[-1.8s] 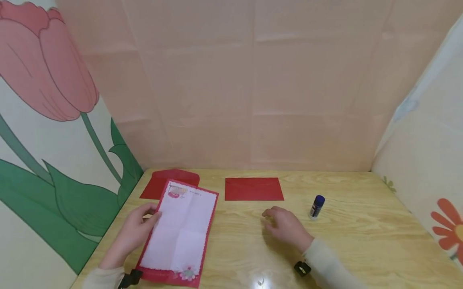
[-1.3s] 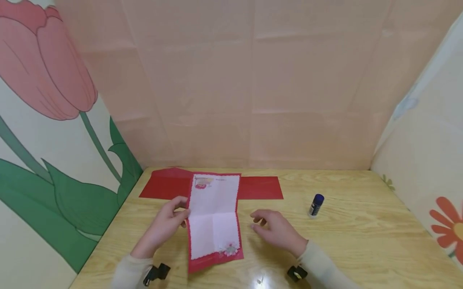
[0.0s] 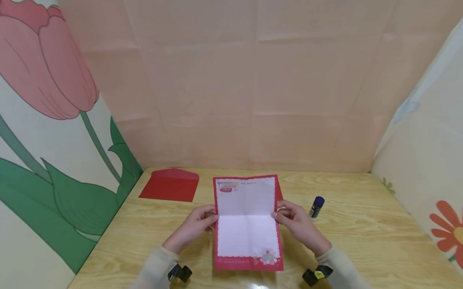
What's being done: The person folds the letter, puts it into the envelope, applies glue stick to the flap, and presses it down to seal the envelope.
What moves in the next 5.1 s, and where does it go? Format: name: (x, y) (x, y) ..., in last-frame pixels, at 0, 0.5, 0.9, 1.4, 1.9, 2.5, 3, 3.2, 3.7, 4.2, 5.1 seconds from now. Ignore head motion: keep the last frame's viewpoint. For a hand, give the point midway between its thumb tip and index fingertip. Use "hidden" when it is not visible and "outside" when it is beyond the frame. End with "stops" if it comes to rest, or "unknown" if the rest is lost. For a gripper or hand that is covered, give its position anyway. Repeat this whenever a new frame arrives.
white letter paper with red border: (247, 219) (248, 225) (251, 241) (248, 241) (247, 241) (248, 253) (249, 252) (253, 248) (249, 235) (248, 231) (251, 241)
left hand: (229, 217) (229, 219) (229, 219) (233, 219) (240, 221) (248, 229) (247, 225) (244, 223) (239, 218) (238, 213) (250, 218)
right hand: (281, 213) (282, 216) (281, 216) (278, 218) (266, 222) (259, 229) (259, 229) (264, 227) (271, 220) (273, 213) (263, 219)

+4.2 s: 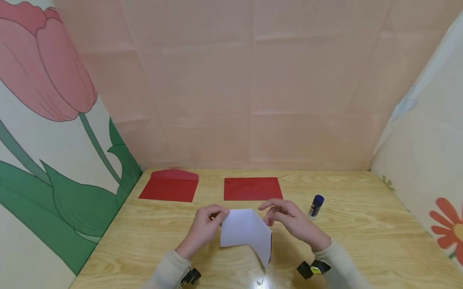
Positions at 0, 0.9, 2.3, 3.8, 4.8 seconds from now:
white letter paper with red border: (247, 230) (251, 241) (255, 247) (255, 244) (252, 243)
left hand: (238, 213) (250, 218) (253, 224) (257, 217) (250, 214)
right hand: (273, 213) (263, 218) (259, 221) (256, 220) (256, 225)

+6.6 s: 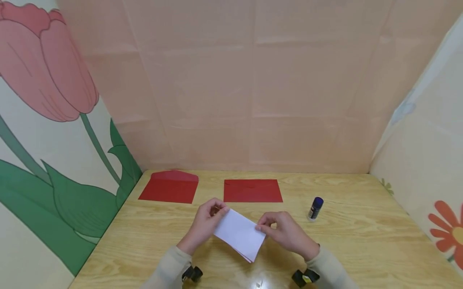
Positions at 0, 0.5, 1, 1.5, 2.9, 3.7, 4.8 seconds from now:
white letter paper with red border: (240, 234) (240, 230) (248, 229) (249, 230) (249, 231) (249, 225) hidden
red envelope with open flap: (169, 188) (169, 188) (169, 188) (170, 188) (198, 223) (230, 240) hidden
left hand: (237, 209) (237, 215) (206, 201) (197, 206) (229, 252) (250, 267) unknown

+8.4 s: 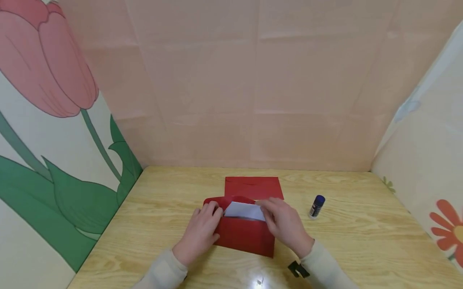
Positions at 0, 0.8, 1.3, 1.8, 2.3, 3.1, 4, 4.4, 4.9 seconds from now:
red envelope with open flap: (240, 228) (239, 227) (240, 228) (241, 231) (243, 232) (245, 236) (248, 237) (253, 236) (256, 233)
left hand: (230, 226) (225, 224) (225, 224) (228, 226) (229, 229) (232, 232) (234, 234) (240, 248) (245, 254)
right hand: (266, 210) (264, 222) (263, 224) (263, 227) (264, 229) (261, 230) (260, 231) (264, 229) (272, 232)

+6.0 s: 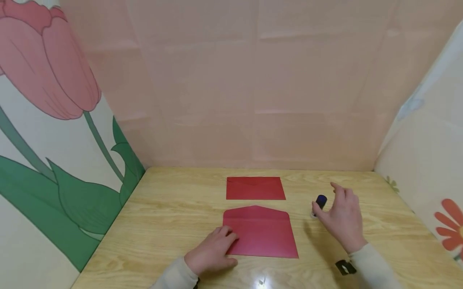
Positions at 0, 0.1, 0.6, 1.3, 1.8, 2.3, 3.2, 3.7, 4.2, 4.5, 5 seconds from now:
blue and white glue stick: (318, 206) (318, 206) (318, 208) (277, 217) (260, 236) (259, 244) (274, 227) (259, 213) (230, 212) (227, 212) (231, 216)
blue glue stick cap: (322, 199) (322, 199) (321, 200) (268, 211) (247, 233) (248, 242) (226, 235) (231, 255) (232, 257) (233, 256) (237, 253)
left hand: (247, 250) (247, 250) (249, 247) (258, 223) (263, 237) (263, 248) (240, 240) (245, 260) (244, 263) (244, 261) (246, 258)
right hand: (331, 195) (332, 198) (326, 208) (281, 220) (262, 239) (265, 252) (279, 230) (263, 216) (236, 216) (233, 217) (236, 220)

